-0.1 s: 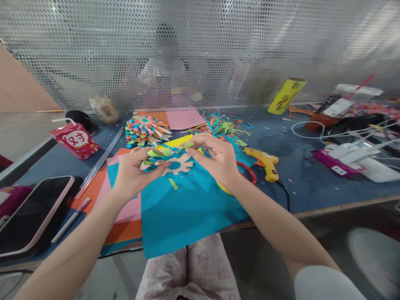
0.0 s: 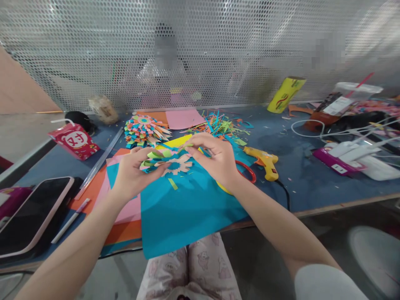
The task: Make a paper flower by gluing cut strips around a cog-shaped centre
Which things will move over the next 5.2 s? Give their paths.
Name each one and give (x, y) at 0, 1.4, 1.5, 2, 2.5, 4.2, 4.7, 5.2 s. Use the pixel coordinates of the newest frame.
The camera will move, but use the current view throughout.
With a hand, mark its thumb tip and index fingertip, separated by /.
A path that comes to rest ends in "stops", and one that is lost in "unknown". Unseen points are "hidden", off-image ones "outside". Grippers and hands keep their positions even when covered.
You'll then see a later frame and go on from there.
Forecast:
yellow hot glue gun: (264, 160) (264, 160) (264, 160) (262, 158) (264, 151) (234, 149) (239, 147) (231, 149)
left hand: (168, 163)/(166, 159) (155, 161)/(159, 159) (154, 161)/(159, 159) (159, 165)/(166, 160) (159, 166)/(168, 164) (159, 169)/(166, 167) (160, 172)/(164, 165) (161, 169)/(163, 166)
right hand: (187, 147)/(183, 151) (188, 158)/(177, 144) (198, 149)/(187, 137) (265, 153)/(266, 156) (261, 154)/(274, 156) (242, 167)/(238, 145) (238, 166)/(245, 140) (237, 165)/(242, 142)

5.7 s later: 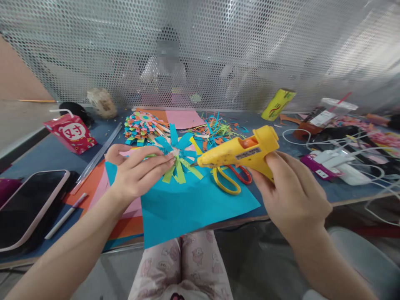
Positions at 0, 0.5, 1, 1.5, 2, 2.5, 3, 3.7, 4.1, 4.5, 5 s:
green and blue paper flower: (177, 156) (177, 156) (178, 157) (175, 153) (170, 148) (180, 161) (188, 169) stops
yellow hot glue gun: (245, 151) (247, 149) (243, 149) (263, 152) (260, 158) (257, 166) stops
right hand: (252, 168)/(259, 147) (242, 164)/(259, 142) (252, 168)/(258, 145) (257, 167)/(272, 148) unknown

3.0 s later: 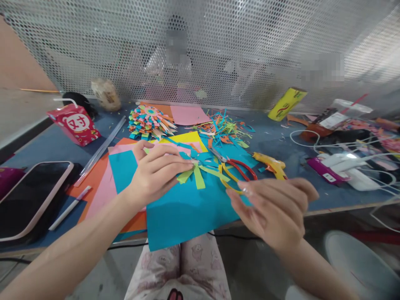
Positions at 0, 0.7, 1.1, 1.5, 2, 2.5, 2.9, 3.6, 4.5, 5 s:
left hand: (182, 172)/(193, 167) (183, 174)/(195, 173) (182, 175)/(194, 173) (185, 173)/(194, 172) (185, 174)/(196, 172) (183, 173)/(197, 174) (188, 170)/(192, 170) (192, 168)/(187, 166) (192, 167)/(192, 160) (176, 165)/(187, 163)
right hand: (229, 190)/(231, 191) (218, 185)/(222, 173) (215, 183)/(210, 177) (216, 184)/(211, 178) (219, 182)/(221, 168) (218, 181)/(214, 162) (222, 175)/(220, 158) (210, 152)/(210, 137) (210, 150)/(210, 133) (212, 181)/(209, 172)

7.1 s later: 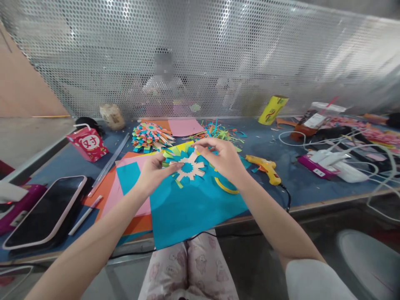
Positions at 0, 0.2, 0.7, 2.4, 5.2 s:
green and blue paper flower: (187, 164) (188, 165) (178, 157) (177, 173) (177, 173)
yellow hot glue gun: (265, 167) (265, 167) (265, 167) (265, 167) (210, 135)
long translucent glue stick: (109, 164) (109, 164) (109, 164) (219, 132) (222, 121)
left hand: (185, 167)/(181, 162) (186, 168)/(182, 161) (174, 151)/(167, 156) (170, 152)/(177, 130) (217, 142)/(209, 158)
right hand: (196, 146)/(193, 148) (193, 145)/(190, 149) (188, 161)/(193, 166) (189, 154)/(183, 150) (245, 140)/(247, 140)

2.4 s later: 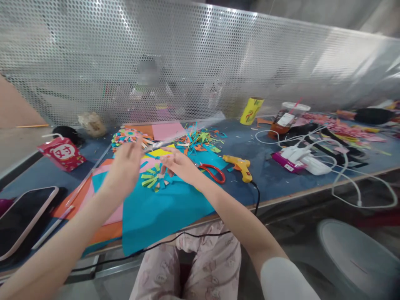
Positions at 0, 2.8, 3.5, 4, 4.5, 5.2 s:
yellow hot glue gun: (239, 165) (176, 138) (164, 137) (165, 138) (165, 143) (163, 145)
long translucent glue stick: (178, 136) (174, 131) (205, 148) (210, 155) (211, 161) (212, 169)
left hand: (138, 156)/(144, 135) (177, 145)/(176, 160) (169, 145)/(171, 163) (175, 146)/(173, 163) (177, 155)/(175, 167) (177, 155)/(179, 167)
right hand: (156, 158)/(155, 154) (193, 142)/(200, 142) (207, 151)/(205, 149) (209, 152)/(204, 150) unknown

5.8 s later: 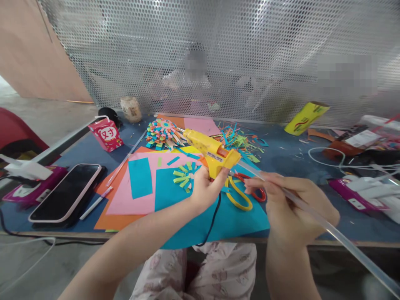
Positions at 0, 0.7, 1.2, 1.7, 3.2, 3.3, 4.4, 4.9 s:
yellow hot glue gun: (211, 150) (213, 149) (217, 146) (241, 160) (282, 168) stops
long translucent glue stick: (316, 216) (317, 205) (327, 199) (293, 189) (357, 223) stops
left hand: (228, 166)/(224, 178) (231, 164)/(223, 180) (232, 157)/(222, 176) (243, 176)/(247, 176) (240, 170)/(231, 160) (239, 169)/(230, 159) (227, 161)/(233, 153) (229, 169)/(228, 153)
right hand: (261, 181)/(267, 180) (264, 178)/(273, 164) (315, 203)/(324, 176) (236, 183)/(239, 177) (244, 191)/(237, 179) (245, 190)/(237, 182) (228, 173)/(234, 166) (229, 161)/(230, 151)

